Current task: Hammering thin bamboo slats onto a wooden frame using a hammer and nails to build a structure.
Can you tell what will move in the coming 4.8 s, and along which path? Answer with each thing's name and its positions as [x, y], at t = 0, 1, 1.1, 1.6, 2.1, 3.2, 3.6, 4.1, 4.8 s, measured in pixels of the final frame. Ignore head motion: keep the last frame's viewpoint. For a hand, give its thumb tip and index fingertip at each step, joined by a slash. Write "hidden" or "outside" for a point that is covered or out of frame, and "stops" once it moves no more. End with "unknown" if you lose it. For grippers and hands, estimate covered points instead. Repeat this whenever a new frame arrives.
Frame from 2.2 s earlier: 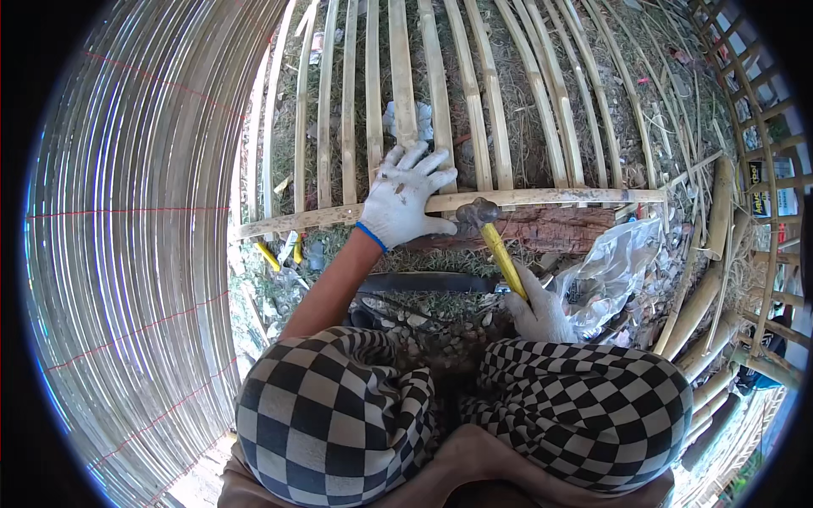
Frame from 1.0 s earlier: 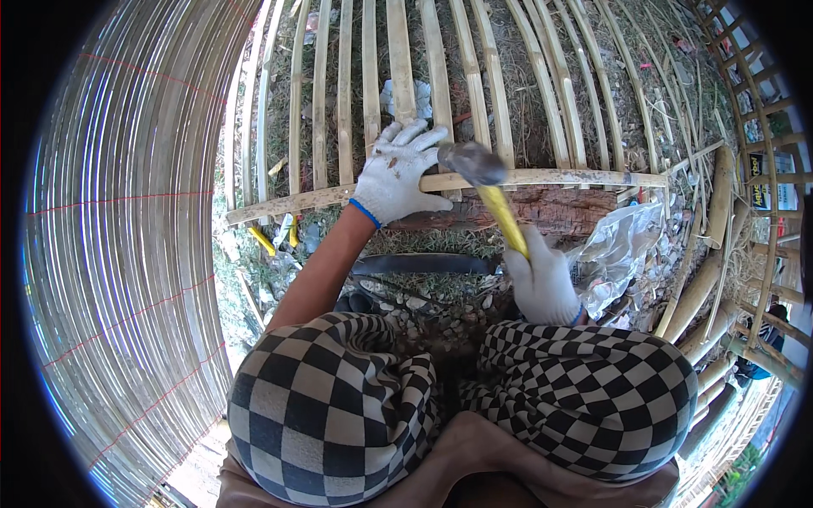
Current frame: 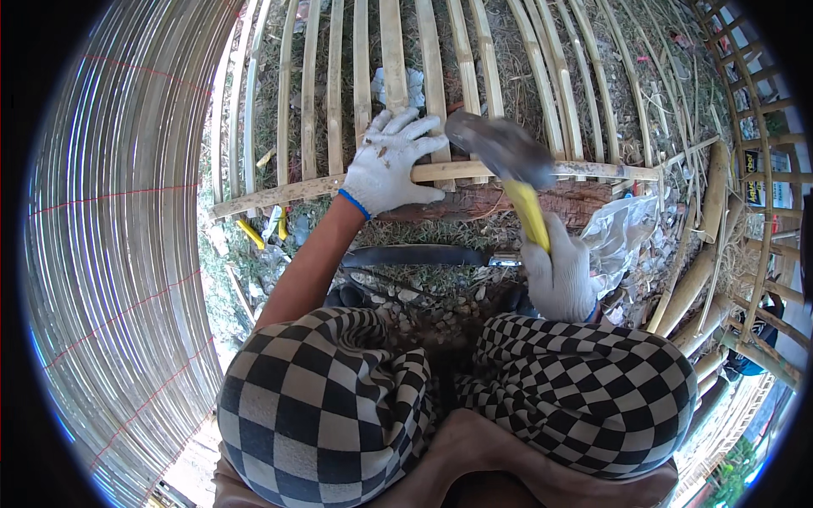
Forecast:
hammer with yellow handle: [528, 213] [546, 184] [550, 200] [500, 267] [497, 270] [479, 293] stops
slatted bamboo frame: [433, 79] [433, 79] [433, 79] [433, 62] [428, 58] [423, 52] [423, 51] [427, 63] [408, 62]
loose bamboo slat: [537, 66] [537, 66] [537, 66] [537, 58] [537, 56] [528, 47] [530, 44] [522, 57] [508, 57]
loose bamboo slat: [559, 66] [559, 66] [559, 66] [567, 59] [571, 60] [556, 49] [560, 45] [541, 56] [524, 57]
loose bamboo slat: [583, 66] [583, 66] [583, 66] [588, 63] [589, 63] [576, 51] [579, 48] [560, 55] [540, 55]
left hand: [437, 192]/[443, 137] [434, 193]/[441, 137] [431, 197]/[434, 140] [415, 183]/[425, 157] [404, 175]/[413, 152] [215, 203]/[222, 216] [200, 200]/[214, 186] [190, 201]/[196, 183] [186, 201]/[198, 195]
right hand: [514, 237]/[519, 223] [536, 216]/[531, 211] [539, 230]/[536, 226] [500, 289]/[507, 281] [497, 286]/[500, 284] [568, 113]/[579, 118] [575, 109]/[574, 117] [561, 119]/[565, 129] [539, 120]/[568, 108]

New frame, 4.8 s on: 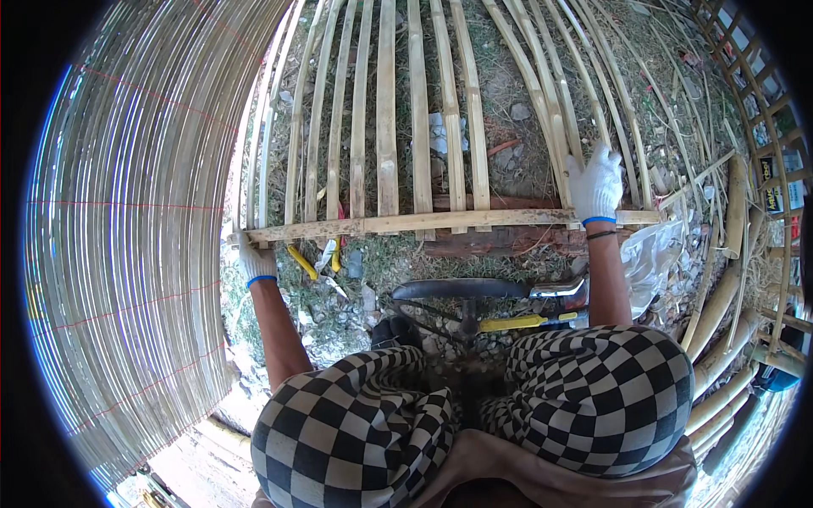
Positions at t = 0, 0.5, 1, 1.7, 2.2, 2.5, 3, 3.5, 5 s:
slatted bamboo frame: [451, 108] [454, 115] [453, 119] [450, 116] [451, 117] [449, 129] stops
loose bamboo slat: [539, 102] [542, 109] [541, 111] [541, 109] [540, 111] [537, 120] stops
loose bamboo slat: [553, 102] [555, 109] [554, 112] [554, 110] [553, 112] [548, 121] stops
loose bamboo slat: [567, 99] [570, 109] [568, 111] [569, 110] [567, 111] [562, 117] stops
left hand: [235, 227]/[247, 223] [397, 244]/[375, 204] [440, 245]/[437, 202] [445, 239]/[442, 211] [443, 238]/[443, 208] [444, 247]/[439, 207] [446, 312]/[446, 297] [464, 294]/[463, 283] [449, 219]/[449, 213]
right hand: [570, 157]/[595, 144] [470, 246]/[476, 205] [466, 239]/[476, 205] [462, 239]/[469, 208] [461, 238]/[468, 204] [475, 264]/[489, 236] [586, 278]/[592, 273] [603, 289]/[605, 287] [483, 283]/[486, 271]

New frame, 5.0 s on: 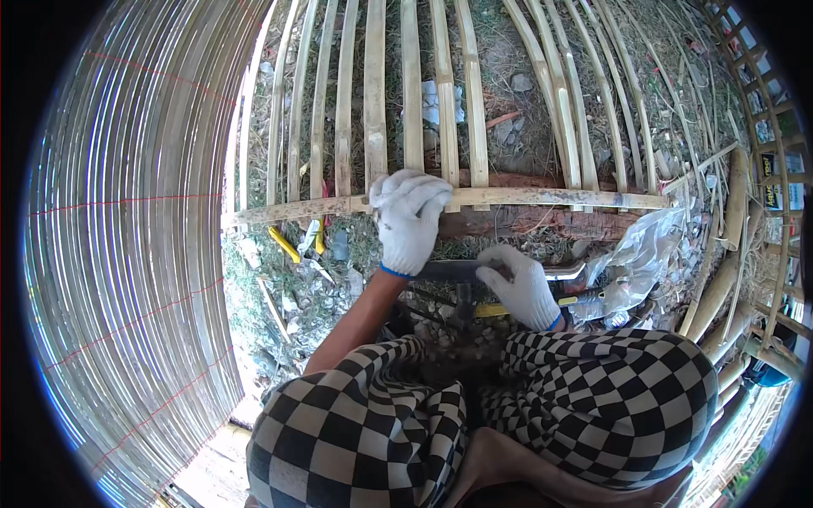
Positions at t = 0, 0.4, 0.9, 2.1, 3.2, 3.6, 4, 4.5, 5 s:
hammer with yellow handle: [498, 309] [502, 310] [540, 259] [507, 238] [505, 226] [523, 215] [535, 228] [489, 218] [522, 249]
left hand: [443, 196]/[444, 190] [450, 199]/[453, 192] [451, 198]/[451, 195] [448, 204]/[446, 196] [418, 219]/[420, 188] stops
right hand: [480, 265]/[482, 252] [501, 322]/[505, 299] [534, 285]/[539, 239] [512, 258]/[497, 213] [519, 257]/[511, 209] [529, 246]/[522, 194] [526, 250]/[530, 200] [511, 245]/[496, 203] [513, 255]/[504, 218]

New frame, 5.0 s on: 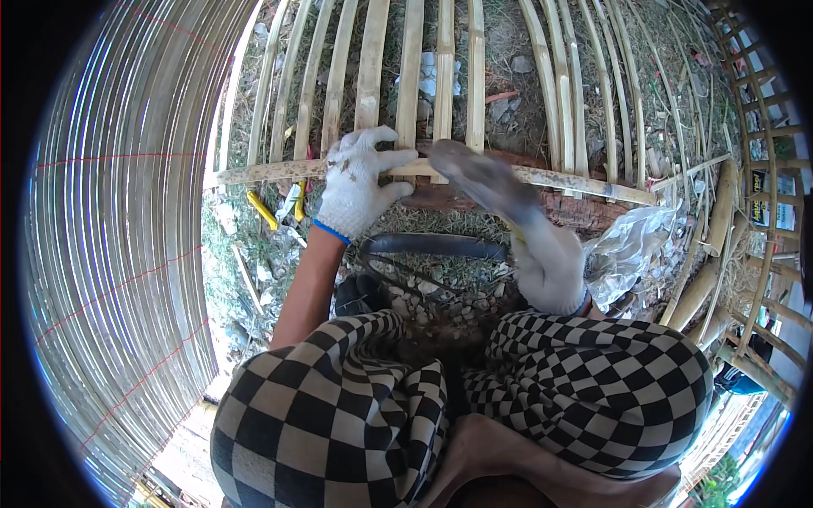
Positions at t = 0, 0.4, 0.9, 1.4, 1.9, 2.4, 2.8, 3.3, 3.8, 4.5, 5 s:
hammer with yellow handle: [514, 226] [546, 225] [468, 286] [472, 262] stops
left hand: [406, 189]/[412, 157] [409, 190]/[415, 157] [415, 199]/[419, 153] [456, 194]/[459, 151] [456, 191]/[454, 157] [453, 190]/[451, 161] [450, 190]/[452, 159] [433, 194]/[438, 156] [471, 192]/[472, 161] [471, 190]/[471, 160] [463, 187]/[465, 156]
right hand: [504, 233]/[499, 192] [520, 223]/[513, 184] [471, 296]/[469, 270] [480, 204]/[486, 195] [475, 191]/[472, 192] [475, 187]/[469, 190] [476, 186]/[470, 189] [513, 251]/[520, 236] [591, 267]/[596, 261] [590, 271]/[595, 262] [580, 269]/[584, 262]

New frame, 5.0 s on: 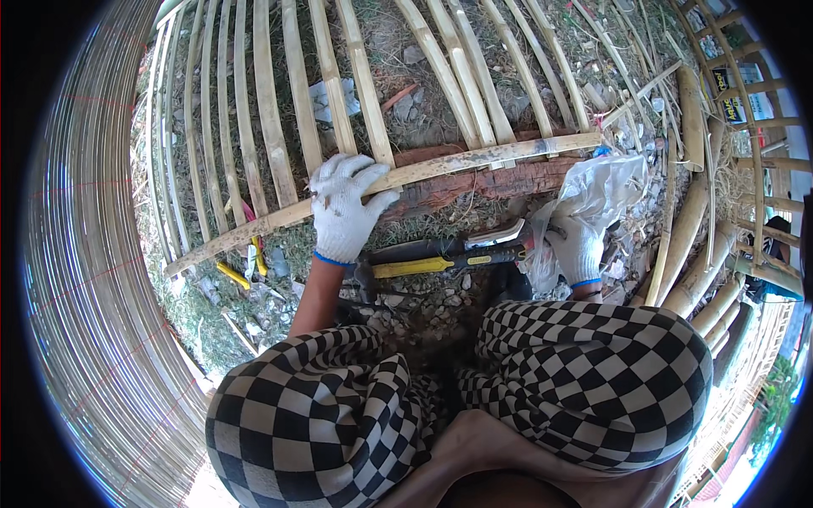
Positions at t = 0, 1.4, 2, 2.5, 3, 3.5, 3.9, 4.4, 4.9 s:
loose bamboo slat: [440, 63] [418, 52] [414, 43] stops
loose bamboo slat: [478, 61] [478, 61] [478, 61] [478, 61] [478, 61] [478, 61] [478, 61] [474, 44] [490, 44]
left hand: [392, 197]/[382, 168] [452, 108]/[418, 81] [470, 127]/[458, 118] [490, 170]/[461, 145] [471, 173]/[473, 151] [469, 174]/[470, 155] stops
right hand: [551, 232]/[553, 223] [494, 175]/[520, 148] [493, 152]/[517, 117] [493, 139]/[511, 112] [484, 128]/[506, 121] [474, 135]/[500, 115] [490, 133]/[504, 116] [499, 121]/[500, 103] [480, 128]/[497, 119]

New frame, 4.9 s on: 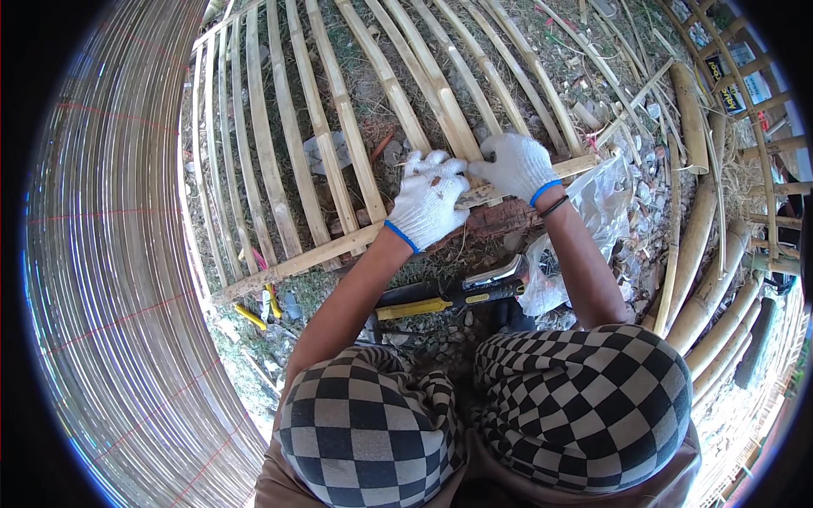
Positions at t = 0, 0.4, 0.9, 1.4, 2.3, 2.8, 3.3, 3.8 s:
slatted bamboo frame: [346, 112] [346, 112] [346, 112] [346, 112] [346, 112] [344, 131] stops
loose bamboo slat: [393, 86] [393, 86] [393, 86] [393, 86] [393, 86] [383, 106] stops
left hand: [461, 214]/[461, 193] [462, 214]/[461, 191] [454, 227]/[452, 191] [441, 227]/[444, 191] [353, 271]/[334, 241] [377, 254]/[362, 215] [370, 255]/[361, 225] [367, 252]/[356, 220]
right hand: [470, 166]/[488, 153] [473, 171]/[490, 151] [467, 168]/[471, 155] [454, 172]/[468, 170] [432, 302]/[430, 282] [415, 242]/[402, 209] [404, 239]/[395, 208] [399, 236]/[389, 205]

